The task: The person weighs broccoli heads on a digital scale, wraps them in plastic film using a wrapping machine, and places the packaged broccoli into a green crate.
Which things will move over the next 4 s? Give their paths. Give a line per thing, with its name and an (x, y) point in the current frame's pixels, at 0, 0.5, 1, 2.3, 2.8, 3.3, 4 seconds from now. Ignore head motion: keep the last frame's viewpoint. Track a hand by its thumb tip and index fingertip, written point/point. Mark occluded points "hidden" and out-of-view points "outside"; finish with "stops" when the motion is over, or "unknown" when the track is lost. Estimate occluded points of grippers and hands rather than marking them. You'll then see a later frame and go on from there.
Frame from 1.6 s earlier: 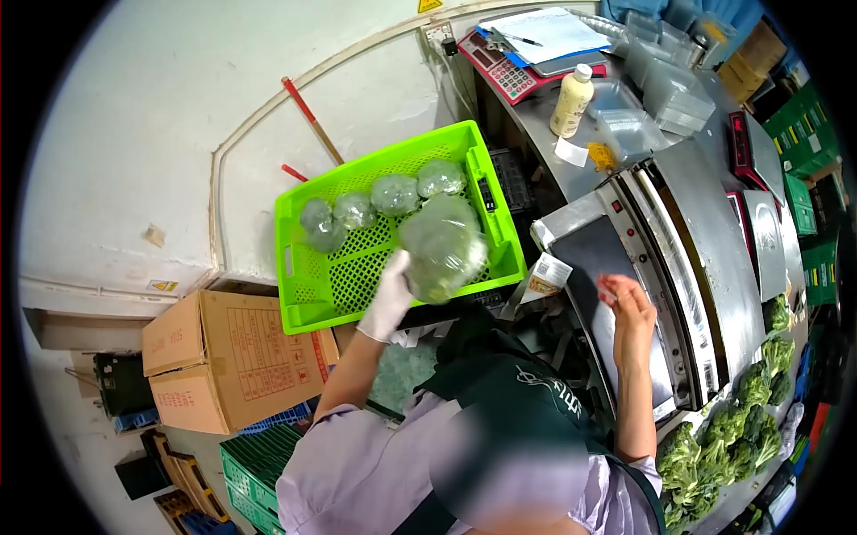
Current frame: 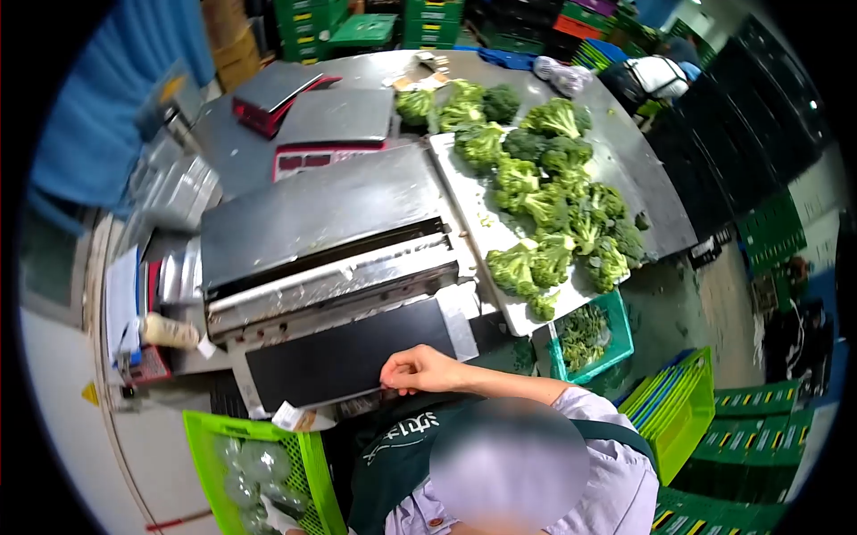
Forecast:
leafy broccoli head: (625, 241) (625, 241) (625, 241) (649, 216) (486, 141) (296, 198) (342, 100)
left hand: (259, 493)/(270, 501) (197, 434)/(190, 433) (199, 395)/(190, 386) (211, 351)/(206, 342) (214, 386)/(209, 376) (222, 361)/(212, 350) (231, 340)/(220, 329)
right hand: (388, 381)/(386, 382) (574, 182)/(573, 179) (644, 197)/(648, 199) (666, 227)/(658, 226) (520, 135)/(509, 138) (318, 166)/(322, 169) (346, 105)/(360, 84)

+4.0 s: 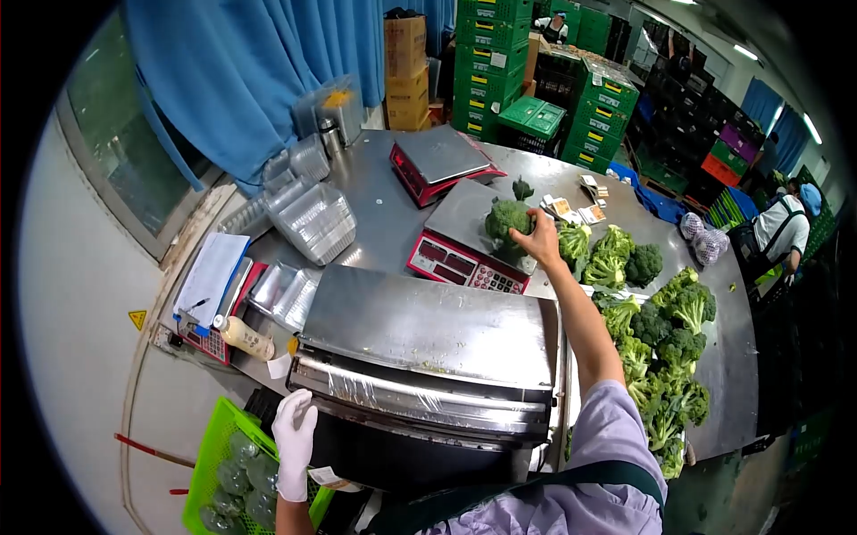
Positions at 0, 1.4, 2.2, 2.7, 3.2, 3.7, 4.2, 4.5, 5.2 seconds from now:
leafy broccoli head: (509, 225) (517, 215) (401, 340) (409, 353) (409, 353) (432, 323) (425, 324) (420, 444) (419, 495)
left hand: (313, 410)/(307, 396) (295, 440)/(290, 426) (320, 417)/(315, 403) (349, 392)/(356, 384) (314, 445)/(313, 440) (392, 384)/(406, 302) (411, 346)/(395, 304) (402, 452)/(395, 429) (367, 475)/(380, 494)
right hand: (510, 230)/(529, 211) (514, 226)/(534, 190) (418, 298)/(419, 310) (474, 399)/(466, 392) (491, 477)/(484, 472) (440, 368)/(464, 287) (436, 351)/(462, 288) (445, 469)/(452, 414) (464, 510)/(480, 512)

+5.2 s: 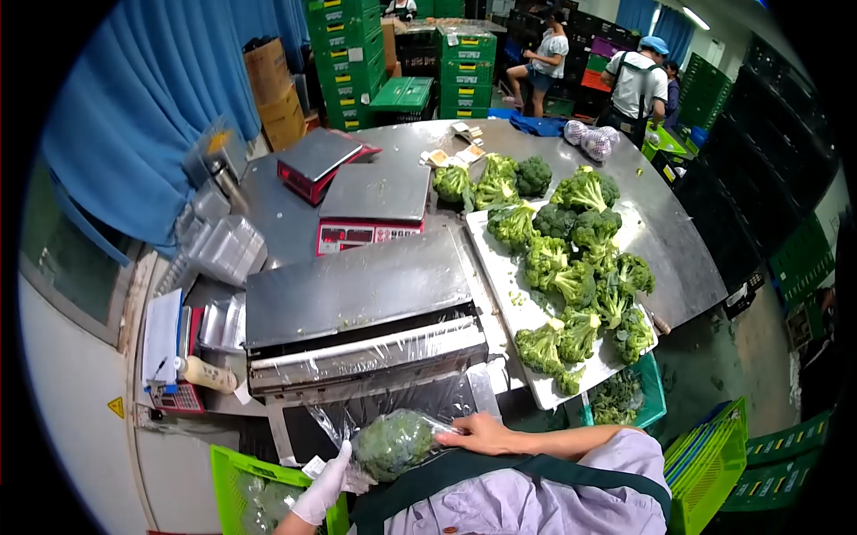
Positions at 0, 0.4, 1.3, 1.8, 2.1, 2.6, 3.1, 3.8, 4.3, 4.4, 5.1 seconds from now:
leafy broccoli head: (396, 444) (405, 440) (418, 509) (425, 510) (435, 472) outside outside outside hidden hidden hidden
left hand: (343, 442)/(368, 462) (318, 439)/(319, 433) (418, 472)/(435, 459) (398, 472)/(411, 456) (409, 481)/(415, 452) outside outside outside outside outside (227, 434)/(221, 430)
right hand: (439, 438)/(462, 440) (449, 396)/(466, 411) (391, 428)/(395, 412) (380, 531)/(374, 530) (435, 389)/(433, 430) (305, 453)/(304, 457) (340, 492)/(347, 491) (360, 487)/(363, 489) (414, 447)/(417, 450) (430, 433)/(431, 436) (638, 338)/(649, 337)

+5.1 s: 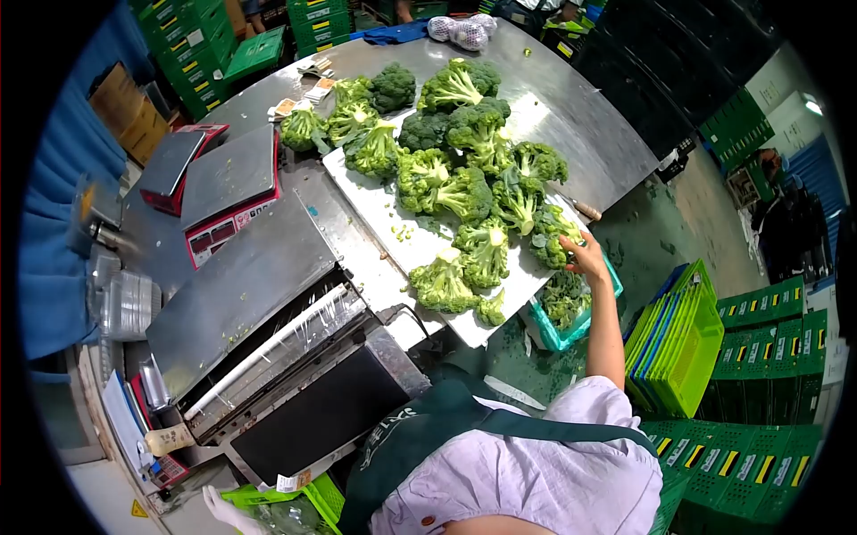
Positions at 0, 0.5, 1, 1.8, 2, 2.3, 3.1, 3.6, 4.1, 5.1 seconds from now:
light green broccoli head: (556, 238) (566, 225) (254, 167) (230, 178) (225, 182) (181, 272) (193, 314) (193, 314) (191, 309) (338, 446)
left hand: (208, 488)/(203, 486) (198, 474)/(192, 468) (201, 475)/(196, 467) (219, 485)/(215, 481) (222, 488)/(218, 484) (214, 477)/(207, 471) (217, 403)/(216, 395) (215, 434)/(215, 437) (179, 339)/(161, 314) (286, 455)/(329, 468)
right hand: (562, 239)/(576, 232) (572, 239)/(591, 228) (265, 164)/(265, 138) (224, 174)/(222, 147) (224, 179)/(215, 160) (181, 261)/(167, 242) (292, 348)/(282, 346) (308, 365)/(308, 364) (206, 302)/(179, 237) (323, 407)/(349, 425)

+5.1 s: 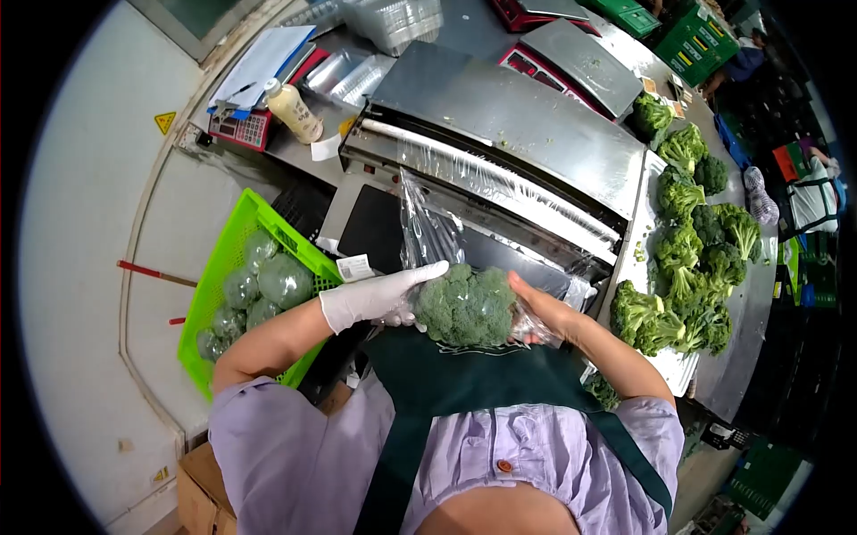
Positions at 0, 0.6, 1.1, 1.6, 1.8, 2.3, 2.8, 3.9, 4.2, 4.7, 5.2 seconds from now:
light green broccoli head: (466, 306) (468, 306) (473, 359) (476, 400) (483, 379) (383, 328) (231, 387) (246, 375) (243, 375) (240, 375) hidden
left hand: (442, 262)/(445, 312) (393, 254)/(387, 264) (482, 316)/(502, 310) (485, 343)/(507, 337) (422, 308)/(443, 294) (335, 340)/(361, 295) (221, 387)/(220, 398) (233, 378)/(236, 388) stops
right hand: (513, 274)/(492, 305) (544, 295)/(551, 321) (501, 313)/(517, 318) (406, 382)/(418, 364) (435, 374)/(416, 363) (400, 247)/(377, 268) (350, 303)/(353, 306) (352, 333)/(355, 338) (353, 341)/(358, 345) (354, 351)/(357, 352) unknown

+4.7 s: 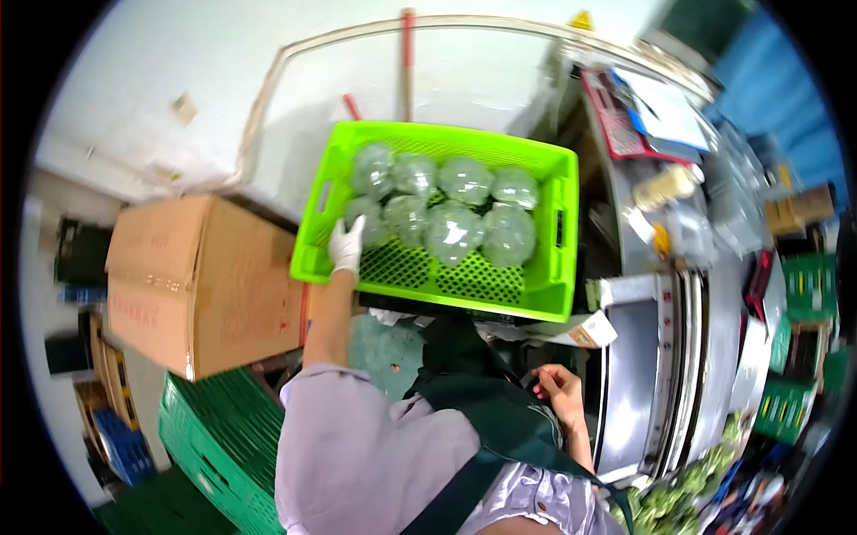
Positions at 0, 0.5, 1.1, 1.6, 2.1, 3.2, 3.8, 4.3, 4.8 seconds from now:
light green broccoli head: (366, 222) hidden hidden hidden hidden hidden hidden hidden (598, 377)
broccoli head with pale stalk: (660, 531) (660, 531) (660, 531) (660, 531) outside (746, 395) (749, 402) (762, 402) (725, 374)

